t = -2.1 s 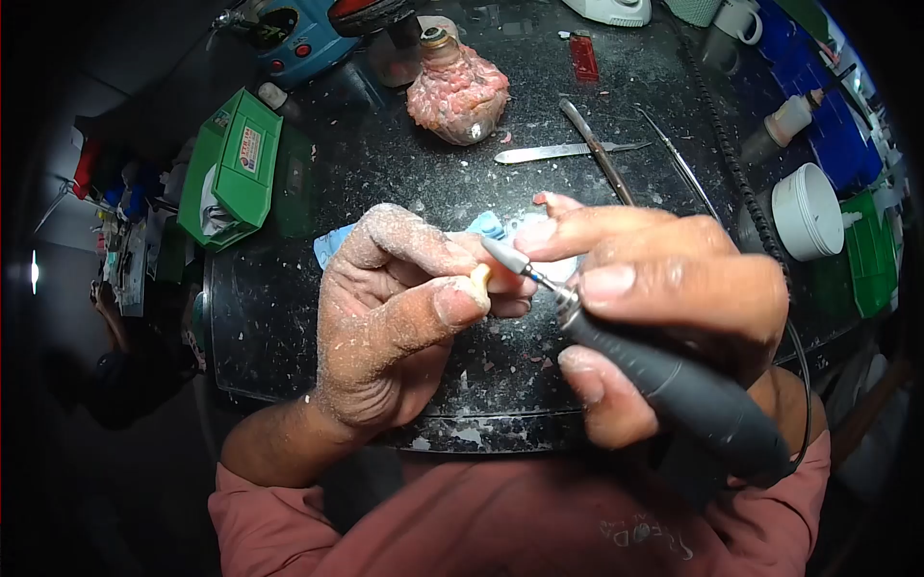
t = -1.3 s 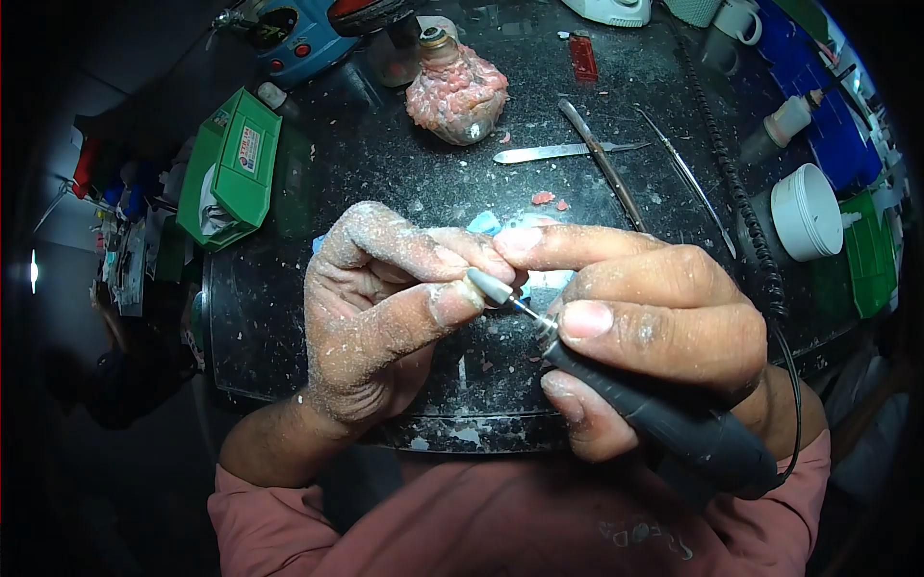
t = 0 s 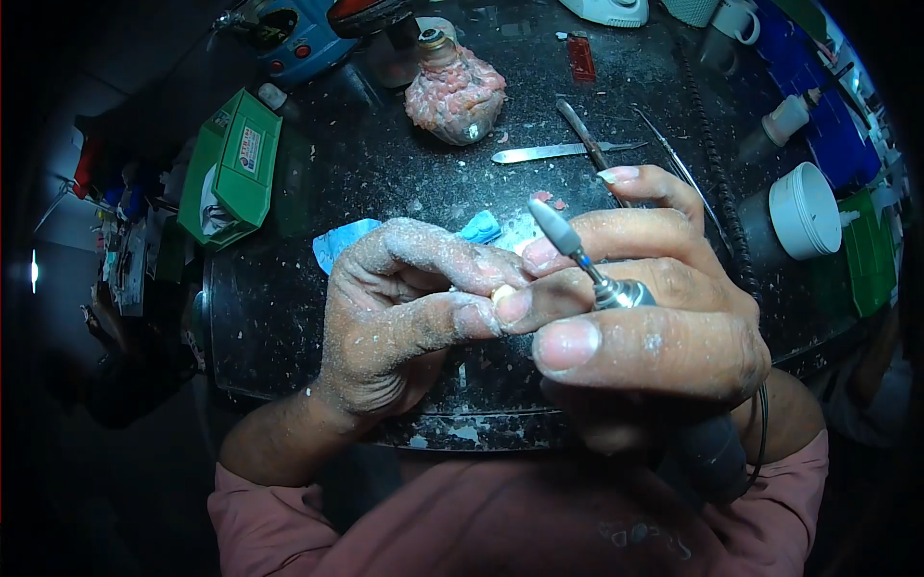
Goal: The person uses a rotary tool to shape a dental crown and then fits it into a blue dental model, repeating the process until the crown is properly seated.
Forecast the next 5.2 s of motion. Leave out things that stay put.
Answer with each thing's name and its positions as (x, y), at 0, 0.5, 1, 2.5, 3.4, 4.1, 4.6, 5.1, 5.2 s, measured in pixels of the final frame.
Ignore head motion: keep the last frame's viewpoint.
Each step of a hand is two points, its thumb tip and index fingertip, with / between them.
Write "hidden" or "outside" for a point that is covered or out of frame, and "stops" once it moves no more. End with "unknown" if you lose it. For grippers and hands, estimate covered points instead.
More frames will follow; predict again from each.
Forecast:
dark grey rotary handpiece: (667, 404) (672, 402) (622, 414) (637, 418) stops
small ivory dental crown: (501, 294) (470, 269) (464, 273) (466, 284) (467, 287) (466, 283) (464, 289) (468, 285) (468, 282)
left hand: (467, 334)/(465, 285) (436, 296)/(445, 261) (435, 309)/(420, 270) (452, 297)/(423, 266) (444, 319)/(416, 274) (443, 318)/(411, 274) (434, 317)/(406, 272) (437, 317)/(414, 276) (443, 316)/(420, 273)
right hand: (539, 386)/(550, 356) (576, 382)/(599, 285) (541, 396)/(575, 353) (538, 397)/(589, 343) (534, 381)/(588, 331) (534, 394)/(595, 343) (539, 394)/(594, 350) (539, 385)/(588, 344) (541, 390)/(585, 347)

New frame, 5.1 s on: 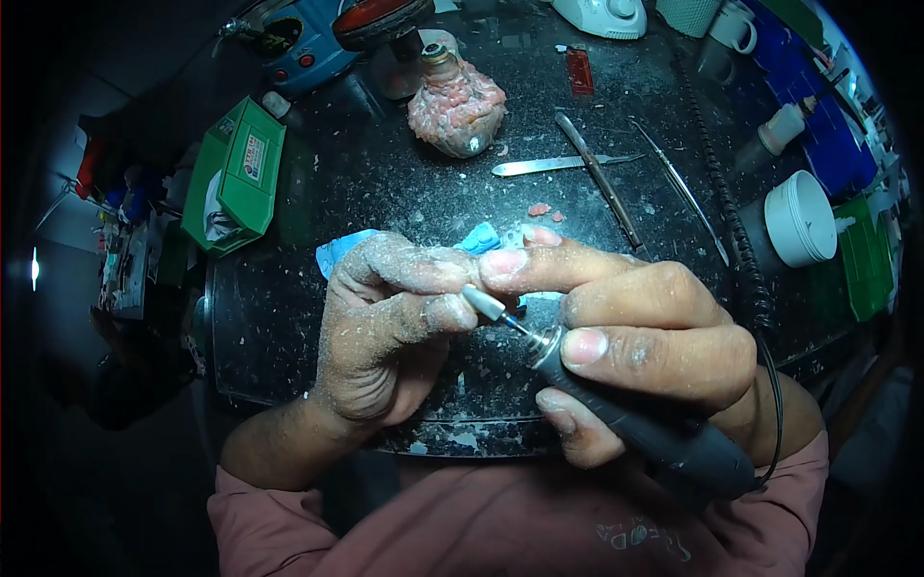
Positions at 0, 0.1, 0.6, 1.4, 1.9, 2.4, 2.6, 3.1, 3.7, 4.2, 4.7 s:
dark grey rotary handpiece: (628, 414) (627, 416) (746, 156) (650, 132) stops
small ivory dental crown: (468, 293) (468, 290) (471, 279) (516, 236) (535, 217) (537, 237) (533, 244) (518, 310) (493, 306) stops
blue horseshoe-shaped dental model: (479, 239) (479, 239) (479, 239) (479, 239) (479, 239) (463, 284) (449, 307) (438, 345) (446, 277) stops
left hand: (438, 324)/(416, 284) (443, 322)/(422, 282) (452, 313)/(436, 268) (479, 274)/(476, 214) (353, 162)/(373, 241) (466, 331)/(469, 235) (461, 344)/(450, 260) (472, 384)/(414, 278) (486, 331)/(456, 198) (487, 329)/(457, 205) (483, 333)/(452, 207)
right hand: (536, 389)/(582, 349) (537, 395)/(579, 351) (665, 139)/(655, 134) (536, 300)/(509, 257) (549, 230)/(537, 200) (551, 244)/(538, 218) (544, 251)/(536, 226) (556, 323)/(542, 289) (518, 313)/(501, 295) (528, 310)/(510, 290) (525, 311)/(513, 292)

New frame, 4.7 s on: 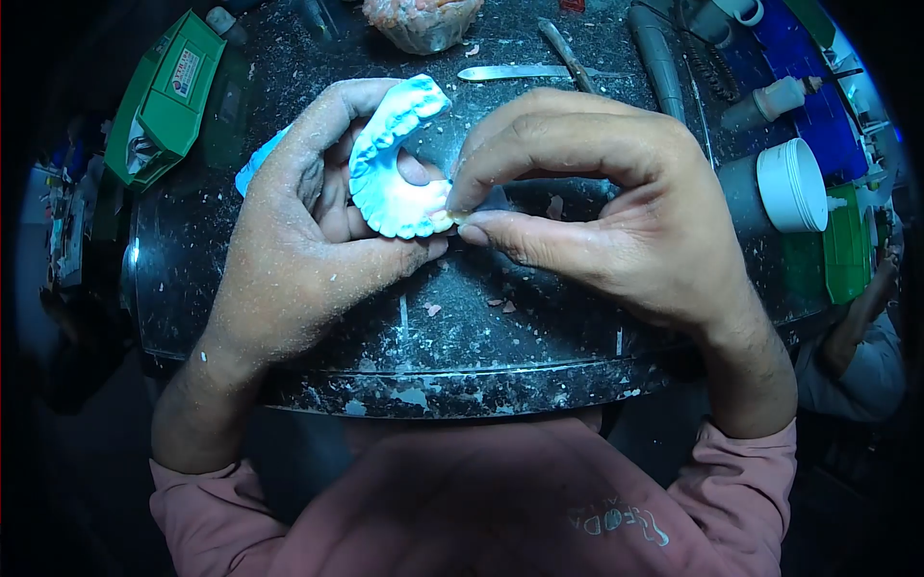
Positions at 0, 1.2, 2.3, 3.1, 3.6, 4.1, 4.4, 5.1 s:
dark grey rotary handpiece: (661, 72) (661, 72) (661, 72) (661, 72) (661, 72) (661, 72) (661, 72) (750, 23)
small ivory dental crown: (458, 218) (456, 206) (471, 188) (450, 178) (496, 121) (557, 65) (541, 81) (465, 65)
blue horseshoe-shaped dental model: (394, 179) (390, 168) (381, 159) (356, 148) (409, 168) (466, 173) stops
left hand: (438, 255)/(406, 93) (438, 267)/(417, 100) (428, 271)/(371, 45) (405, 242)/(374, 38) (415, 225)/(419, 87) (502, 74)/(519, 18) (479, 70)/(503, 41) (425, 82)/(433, 63)
right hand: (497, 226)/(482, 198) (492, 219)/(466, 167) (508, 195)/(490, 128) (506, 206)/(477, 133) (516, 149)/(511, 95) (639, 92)/(588, 47) (605, 98)/(590, 56) (759, 1)/outside

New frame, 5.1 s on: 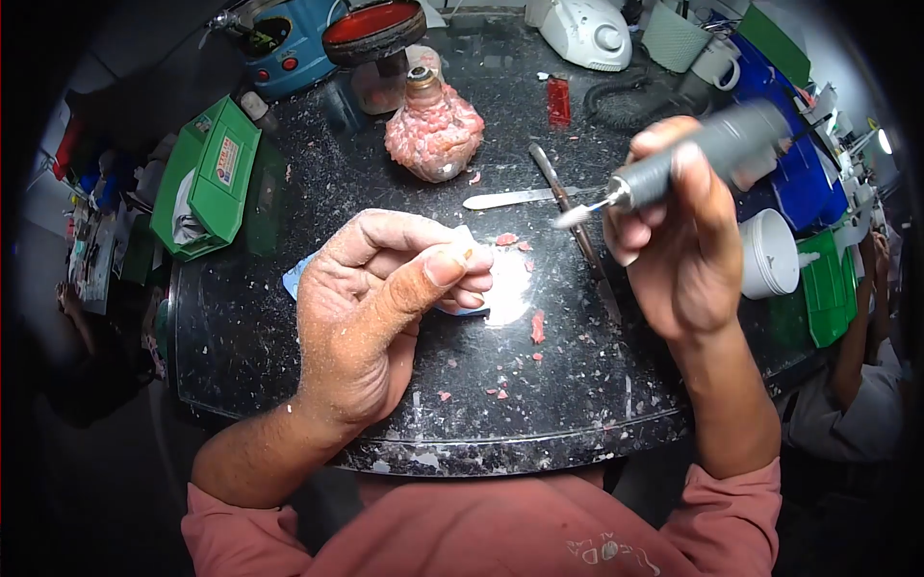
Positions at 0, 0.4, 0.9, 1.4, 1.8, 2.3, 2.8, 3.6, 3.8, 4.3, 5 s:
dark grey rotary handpiece: (686, 162) (601, 354) (600, 355) (615, 363) (612, 368) (604, 377) (606, 376) (610, 386) (606, 380) (603, 393) (708, 231)
small ivory dental crown: (465, 248) (467, 275) (467, 278) (471, 282) (465, 278) (466, 273) (457, 277) (464, 275) (455, 275) (463, 282) (470, 287)
left hand: (440, 266)/(444, 242) (456, 286)/(426, 263) (446, 285)/(434, 266) (450, 286)/(420, 259) (450, 297)/(426, 270) (439, 289)/(434, 255) (434, 287)/(436, 247) (442, 291)/(436, 256) (432, 288)/(434, 254) (428, 291)/(427, 253) (446, 299)/(442, 242)
right hand: (688, 150)/(644, 148) (542, 382)/(575, 307) (540, 391)/(569, 317) (520, 380)/(579, 307) (517, 383)/(577, 317) (527, 393)/(568, 320) (533, 393)/(577, 317) (529, 396)/(573, 322) (534, 386)/(570, 319) (536, 396)/(569, 336) (645, 179)/(647, 170)

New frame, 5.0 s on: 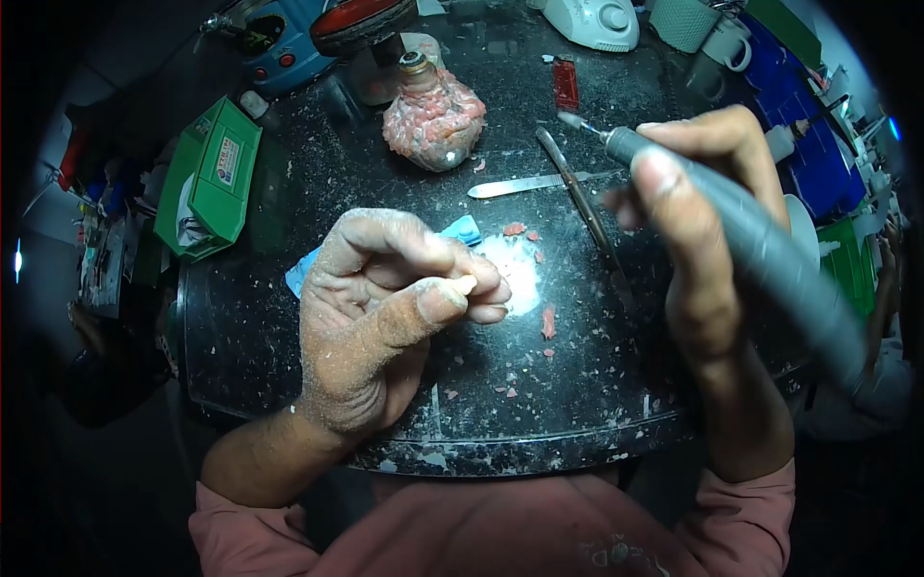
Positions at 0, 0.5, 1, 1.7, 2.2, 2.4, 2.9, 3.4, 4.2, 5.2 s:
dark grey rotary handpiece: (729, 219) (636, 139) (636, 148) (636, 161) stops
small ivory dental crown: (463, 286) (455, 247) (507, 239) (459, 307) (455, 313) (456, 311) (457, 292) (467, 295) (470, 305) (461, 314)
blue horseshoe-shaped dental model: (461, 234) (461, 234) (461, 234) (461, 234) (461, 234) (461, 234) (461, 234) (425, 278) (427, 287) (425, 293)
left hand: (437, 300)/(431, 237) (418, 259)/(440, 225) (366, 226)/(443, 228) (414, 312)/(444, 290) (407, 323)/(447, 303) (384, 305)/(447, 298) (422, 310)/(438, 277) (441, 314)/(441, 226) (458, 325)/(451, 233) (466, 330)/(454, 234)
right hand: (656, 160)/(659, 150) (636, 160)/(668, 161) (518, 250)/(514, 225) (480, 322)/(449, 284) (471, 331)/(468, 290) (473, 333)/(470, 293) (484, 315)/(469, 286) (488, 311)/(477, 281) (496, 314)/(492, 296) (469, 328)/(465, 313)

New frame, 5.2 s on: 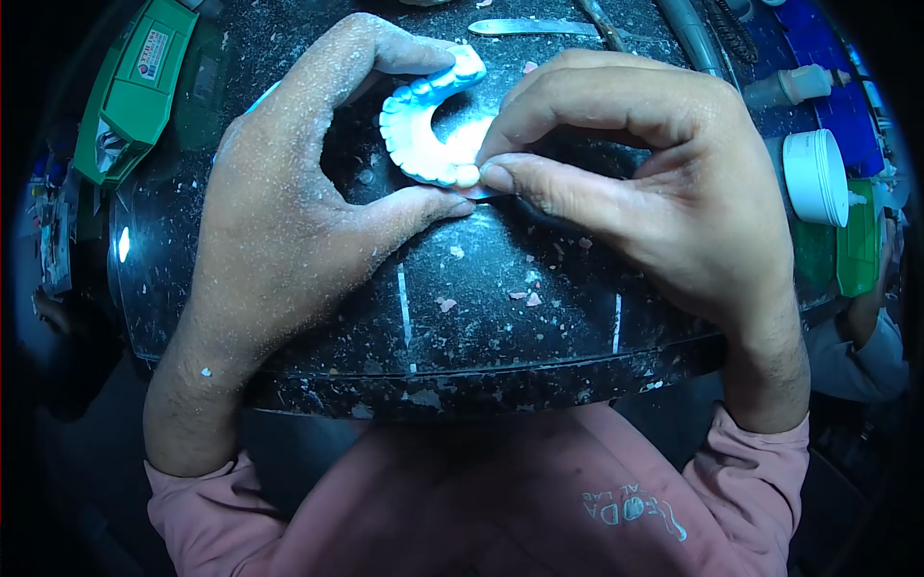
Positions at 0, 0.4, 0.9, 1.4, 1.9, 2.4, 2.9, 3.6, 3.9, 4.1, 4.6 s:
small ivory dental crown: (484, 173) (491, 150) (536, 74) (480, 160) (470, 163) (462, 164) (440, 126) (466, 132) (468, 131) (462, 132) (465, 150)
blue horseshoe-shaped dental model: (423, 133) (422, 119) (400, 105) (418, 235) (411, 244) (407, 244) (379, 204) (490, 230) (497, 234) (504, 240) (501, 255)
left hand: (478, 207)/(467, 56) (457, 195)/(430, 52) (353, 241)/outside (451, 140)/(492, 93) (462, 166)/(474, 93) (477, 157)/(463, 92) (350, 82)/(444, 73) (337, 60)/(557, 153) (304, 77)/(519, 116) (290, 89)/(504, 111) (259, 125)/(456, 119)
right hand: (499, 198)/(490, 173) (538, 158)/(505, 84) (617, 80)/(543, 5) (530, 138)/(491, 85) (527, 141)/(493, 84) (520, 152)/(488, 90) (518, 131)/(484, 55) (472, 163)/(502, 91) (477, 166)/(488, 114) (474, 179)/(472, 130) (486, 171)/(474, 92)

